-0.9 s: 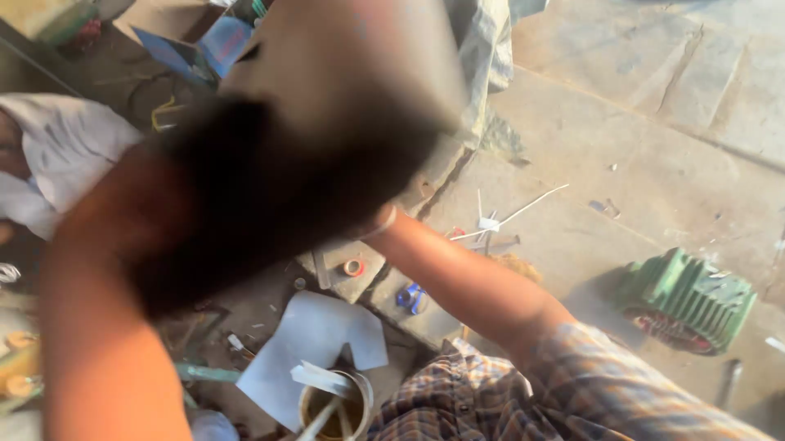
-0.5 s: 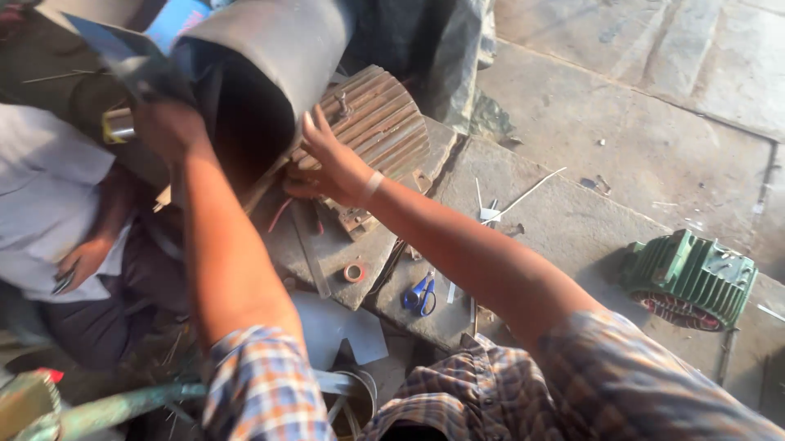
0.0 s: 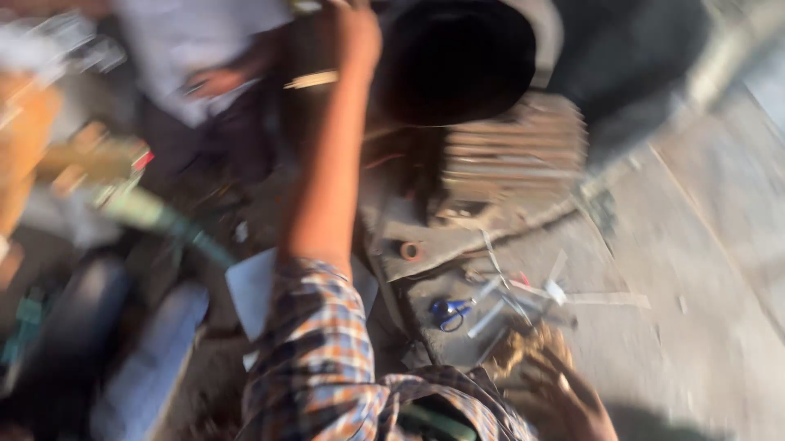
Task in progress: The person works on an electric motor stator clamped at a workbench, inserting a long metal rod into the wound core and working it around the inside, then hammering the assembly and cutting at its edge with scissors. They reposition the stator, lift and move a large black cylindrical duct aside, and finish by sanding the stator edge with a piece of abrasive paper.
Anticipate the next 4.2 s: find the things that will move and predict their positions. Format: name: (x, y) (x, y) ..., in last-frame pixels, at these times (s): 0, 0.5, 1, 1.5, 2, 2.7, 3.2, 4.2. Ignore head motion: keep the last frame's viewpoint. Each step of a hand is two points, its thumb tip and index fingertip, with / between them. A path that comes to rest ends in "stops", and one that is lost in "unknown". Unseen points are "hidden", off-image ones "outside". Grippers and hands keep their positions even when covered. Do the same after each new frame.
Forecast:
large black rolled sheet: (460, 59) (410, 75) hidden hidden hidden hidden hidden hidden
dark piece of abrasive paper: (449, 186) (480, 359) (515, 395) outside outside outside outside outside
left hand: outside (473, 382)/(456, 361) (503, 419)/(492, 392) (443, 413)/(435, 409) outside outside outside outside
right hand: (546, 371)/(530, 337) (518, 410)/(513, 373) outside/(512, 425) outside outside outside outside outside

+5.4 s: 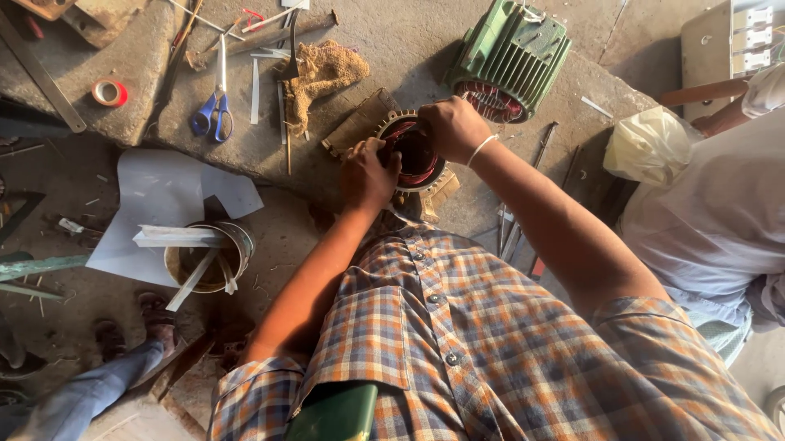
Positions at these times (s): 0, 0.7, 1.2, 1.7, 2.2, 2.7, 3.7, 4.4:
dark piece of abrasive paper: (411, 138) (391, 147) hidden hidden hidden hidden (477, 131) (482, 214)
left hand: (396, 153)/(380, 143) (395, 154)/(390, 149) (356, 134)/(359, 138) (360, 126)/(362, 129) (409, 119)/(405, 123) (429, 131)/(425, 137) (467, 123)/(461, 109) (465, 231)/(477, 198)
right hand: (414, 127)/(427, 128) (403, 119)/(395, 123) (380, 127)/(380, 128) (390, 129)/(391, 134) (419, 140)/(428, 142) (435, 151)/(446, 157) (536, 130)/(536, 129) (489, 213)/(477, 218)

